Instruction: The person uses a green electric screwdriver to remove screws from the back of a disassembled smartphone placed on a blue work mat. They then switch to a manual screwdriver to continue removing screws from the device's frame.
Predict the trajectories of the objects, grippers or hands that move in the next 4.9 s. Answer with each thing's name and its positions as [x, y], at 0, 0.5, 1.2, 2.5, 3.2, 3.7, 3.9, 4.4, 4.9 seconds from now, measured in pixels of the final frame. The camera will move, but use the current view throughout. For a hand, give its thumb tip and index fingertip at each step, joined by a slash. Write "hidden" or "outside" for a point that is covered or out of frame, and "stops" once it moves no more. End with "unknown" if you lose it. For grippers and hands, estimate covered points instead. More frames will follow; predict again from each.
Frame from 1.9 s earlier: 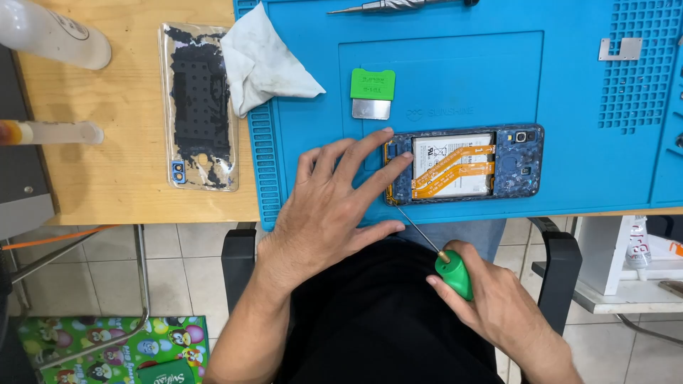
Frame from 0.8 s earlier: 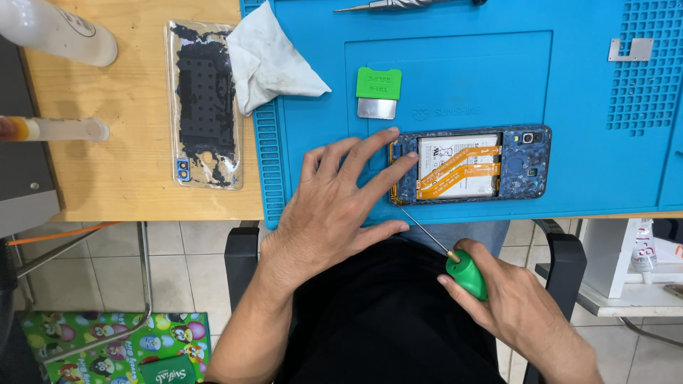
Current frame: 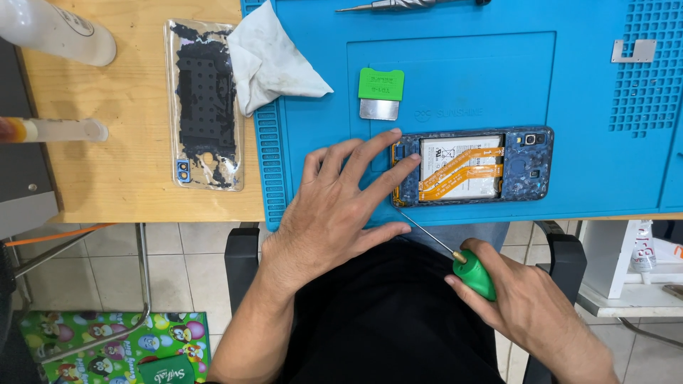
green electric screwdriver: [473, 274] [513, 246] [510, 243] [500, 285] [512, 296] [486, 323] [469, 328] stops
opened blue smartphone with orange cables: [473, 166] [473, 166] [473, 166] [473, 166] [469, 168] [492, 143] stops
left hand: [412, 228]/[414, 158] [409, 228]/[413, 162] [409, 227]/[413, 163] [408, 229]/[412, 161] [405, 214]/[417, 149] [451, 217]/[438, 150] [449, 263]/[445, 216] [443, 255]/[444, 217] [442, 250]/[446, 216]
right hand: [452, 286]/[466, 252] [499, 268]/[513, 223] [496, 262]/[508, 220] [481, 300]/[508, 264] [483, 314]/[503, 268] [494, 307]/[450, 282] [471, 302]/[430, 300] [474, 300]/[436, 301] [475, 298]/[439, 307]

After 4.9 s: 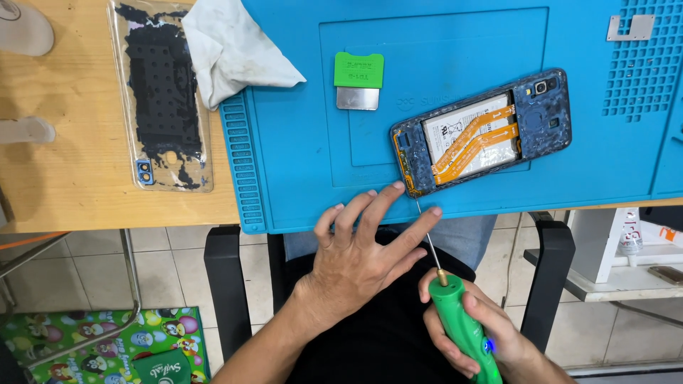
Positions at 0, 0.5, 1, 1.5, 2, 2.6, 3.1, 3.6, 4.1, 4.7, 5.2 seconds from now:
green electric screwdriver: [459, 322] [458, 321] [456, 328] [477, 320] [498, 303] [456, 276] [490, 257] [576, 240] [575, 231] [582, 233] [560, 282]
opened blue smartphone with orange cables: [481, 132] [481, 132] [481, 132] [481, 132] [481, 132] [481, 132] [481, 132] [481, 132] [489, 119] [491, 143] [417, 150]
green scraper with metal blade: [359, 80] [359, 80] [359, 80] [359, 80] [359, 80] [512, 26] outside stops
left hand: [430, 245]/[433, 210] [430, 243]/[434, 209] [388, 254]/[402, 231] [386, 293]/[377, 299] [441, 237]/[423, 237] [493, 65]/[528, 16] outside [361, 140]/[352, 81] [539, 157]/[557, 74] [533, 141]/[558, 81] [372, 198]/[343, 142]
right hand: [465, 294]/[428, 303] [464, 292]/[427, 300] [443, 348]/[424, 321] [456, 344]/[448, 303] [476, 321]/[470, 279] [439, 292]/[434, 263] [472, 268]/[469, 237] [565, 234]/[558, 212] [552, 227]/[560, 203] [563, 229]/[566, 203] [584, 273]/[530, 234]

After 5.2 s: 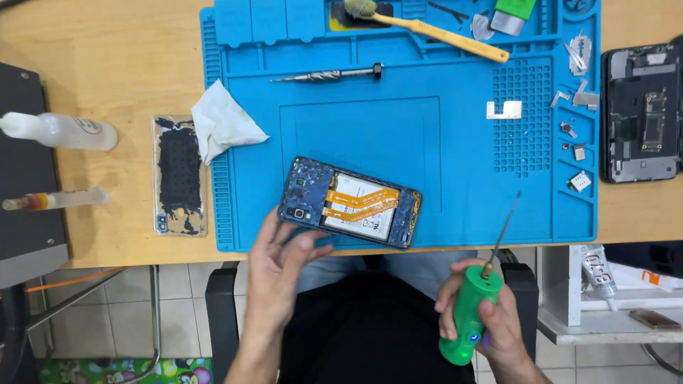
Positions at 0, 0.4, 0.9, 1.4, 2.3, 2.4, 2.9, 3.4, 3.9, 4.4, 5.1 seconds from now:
green electric screwdriver: [472, 309] [461, 314] [433, 315] [431, 328] [427, 326] [425, 324] [425, 327] [422, 324] stops
left hand: [308, 238]/[297, 199] [314, 233]/[286, 204] [359, 237]/[345, 177] [421, 278]/[419, 237] [420, 267]/[424, 239] [417, 262]/[424, 239] [414, 261]/[423, 242] [405, 255]/[425, 242] [410, 261]/[424, 242] [393, 253]/[425, 242] [393, 256]/[424, 242]
right hand: [483, 299]/[453, 269] [478, 294]/[441, 270] [439, 295]/[408, 280] [431, 307]/[404, 298] [427, 302]/[401, 302] [428, 299]/[400, 298] [428, 300]/[398, 301] [426, 295]/[396, 296] stops

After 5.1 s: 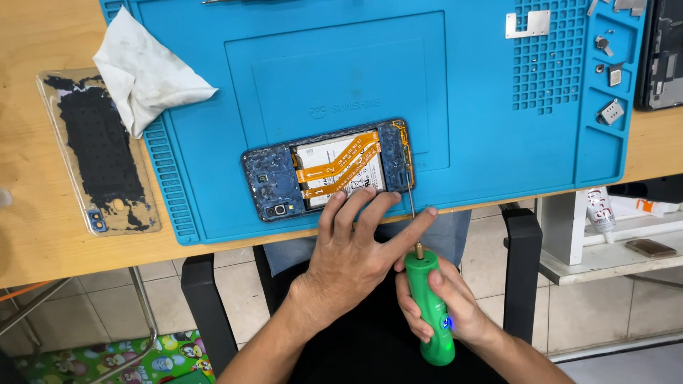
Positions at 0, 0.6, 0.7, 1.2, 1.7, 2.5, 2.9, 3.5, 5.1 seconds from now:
green electric screwdriver: [430, 301] [429, 306] [428, 307] [429, 308] [436, 296] [429, 293] [427, 291] [424, 292] [441, 330]
left hand: [394, 229]/[430, 209] [411, 234]/[430, 211] [410, 231]/[431, 212] [409, 232]/[432, 211] [396, 219]/[431, 211] [416, 230]/[430, 210] [404, 223]/[430, 208] [403, 223]/[429, 210] [387, 305]/[363, 320]
right hand: [431, 272]/[394, 273] [432, 276]/[395, 274] [434, 276]/[396, 274] [439, 273]/[400, 275] [448, 266]/[411, 262] [422, 279]/[400, 270] [420, 277]/[398, 271] [418, 277]/[395, 271] [452, 339]/[429, 290]

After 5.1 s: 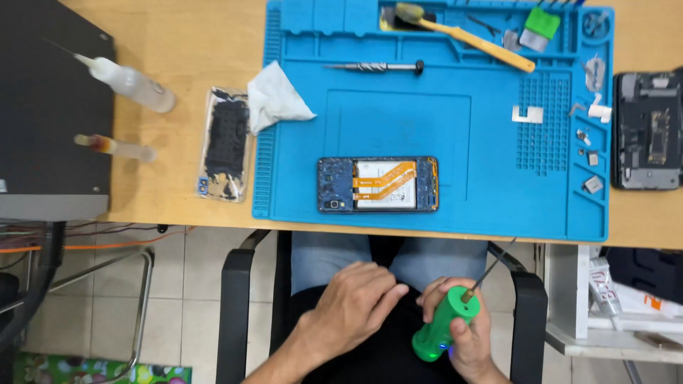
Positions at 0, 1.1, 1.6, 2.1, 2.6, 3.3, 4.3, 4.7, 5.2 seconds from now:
green electric screwdriver: [448, 320] [347, 292] [348, 288] [331, 271] [342, 281] [351, 263] [385, 342] stops
left hand: [406, 288]/[384, 302] [356, 306]/[357, 285] [358, 301]/[356, 282] [349, 281]/[340, 269] [360, 289]/[352, 275] [351, 252]/[351, 243] [399, 357]/[395, 306] [399, 360]/[395, 311] [394, 362]/[391, 309]

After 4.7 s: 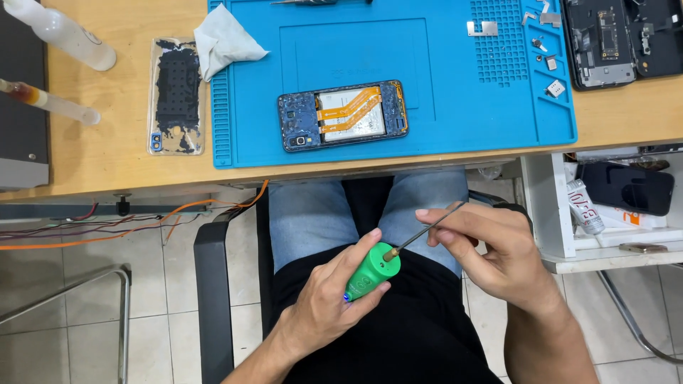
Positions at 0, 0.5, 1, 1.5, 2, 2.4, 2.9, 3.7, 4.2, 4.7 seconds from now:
green electric screwdriver: [372, 272] [367, 270] [373, 274] [377, 304] [380, 309] [384, 299] [380, 300] [383, 307] [380, 300] [394, 310]
left hand: [388, 286]/[376, 230] [383, 288]/[371, 228] [387, 294]/[382, 235] [390, 328]/[404, 264] [392, 333]/[410, 271] [398, 323]/[401, 259] [395, 322]/[395, 256] [394, 332]/[406, 274] [393, 323]/[394, 260] [406, 327]/[417, 277]
right hand: [441, 229]/[422, 215] [439, 231]/[420, 217] [438, 236]/[425, 227] [452, 244]/[440, 240] [459, 234]/[453, 233] [446, 247]/[441, 247] [458, 232]/[450, 225] [450, 247]/[448, 249] [451, 243]/[447, 241] [476, 212]/[471, 209]

